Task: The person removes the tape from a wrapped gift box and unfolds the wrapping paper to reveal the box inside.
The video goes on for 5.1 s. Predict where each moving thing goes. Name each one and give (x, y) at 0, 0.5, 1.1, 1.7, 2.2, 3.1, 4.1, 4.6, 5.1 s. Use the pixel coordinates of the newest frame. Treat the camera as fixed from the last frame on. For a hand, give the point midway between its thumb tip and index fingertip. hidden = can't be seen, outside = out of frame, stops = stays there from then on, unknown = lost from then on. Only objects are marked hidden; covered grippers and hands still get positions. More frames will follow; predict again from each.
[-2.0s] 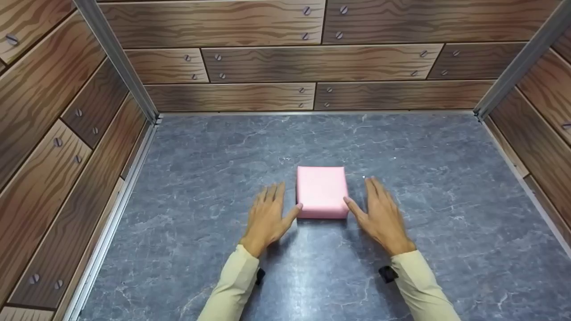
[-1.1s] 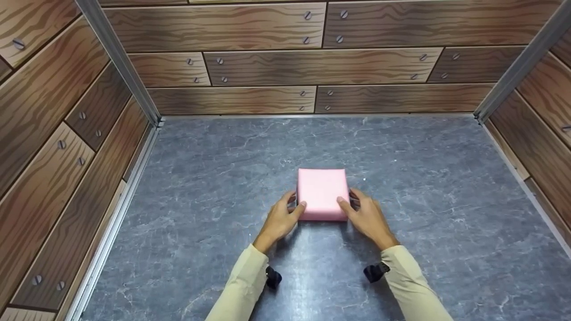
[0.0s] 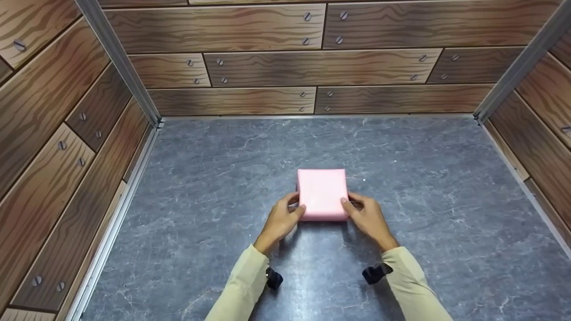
left hand: (312, 201) (310, 199) (309, 194) (306, 194) (305, 191) (302, 192) (304, 197) (308, 204) (309, 209)
right hand: (350, 199) (350, 198) (350, 197) (352, 192) (356, 195) (359, 189) (354, 199) (352, 207) (352, 210)

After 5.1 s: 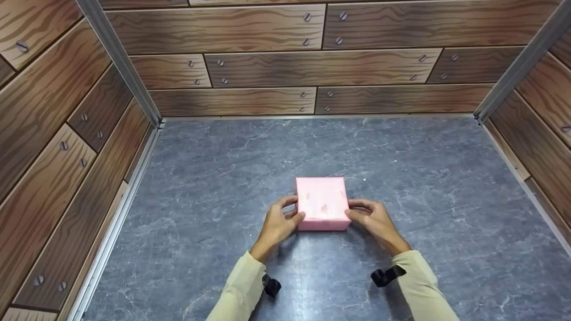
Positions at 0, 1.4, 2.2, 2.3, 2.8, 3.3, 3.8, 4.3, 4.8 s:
left hand: (310, 209) (339, 202) stops
right hand: (353, 210) (348, 196) (350, 196) (351, 195) (354, 195) (357, 196) (360, 197) stops

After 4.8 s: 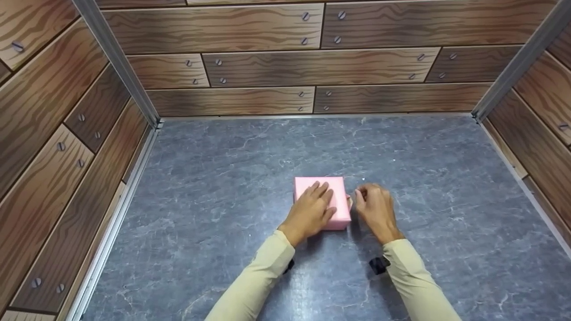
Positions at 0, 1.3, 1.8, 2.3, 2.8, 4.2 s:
left hand: (339, 202) (338, 201) (326, 195) (324, 198) (321, 199) (322, 203)
right hand: (363, 196) (349, 201) (339, 218) (343, 217) (343, 211) (343, 206)

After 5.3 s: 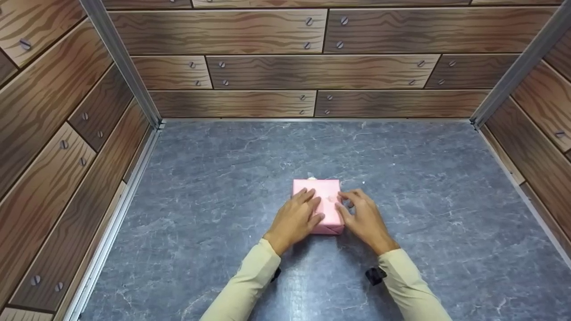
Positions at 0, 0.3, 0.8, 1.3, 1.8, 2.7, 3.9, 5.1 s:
right hand: (343, 203) (339, 202) (340, 202) (342, 202) (348, 200) (359, 201) (363, 207) (363, 209)

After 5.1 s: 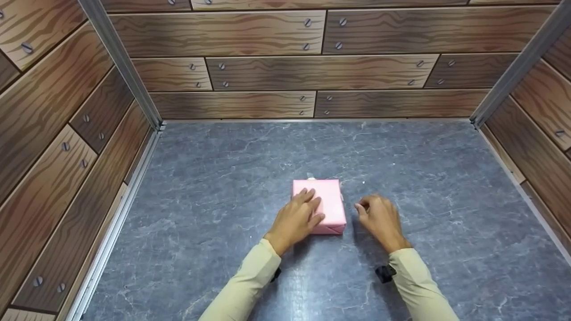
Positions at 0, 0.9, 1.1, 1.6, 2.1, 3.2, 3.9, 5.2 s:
right hand: (363, 209) (344, 216) (344, 221) (343, 222) (345, 219) (340, 211) (340, 207) (338, 205)

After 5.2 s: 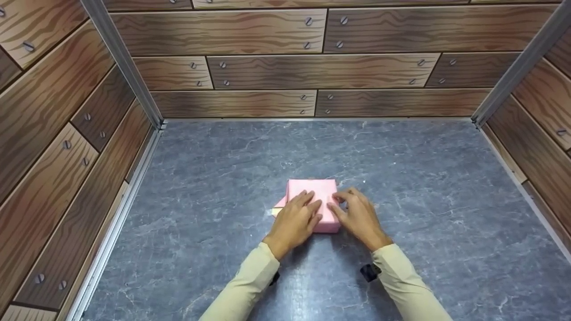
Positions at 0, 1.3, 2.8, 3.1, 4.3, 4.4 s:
left hand: (328, 211) (328, 210) (328, 211) (325, 213) (299, 220) (298, 220)
right hand: (338, 203) (345, 201) (366, 201) (367, 201) (342, 219) (342, 218)

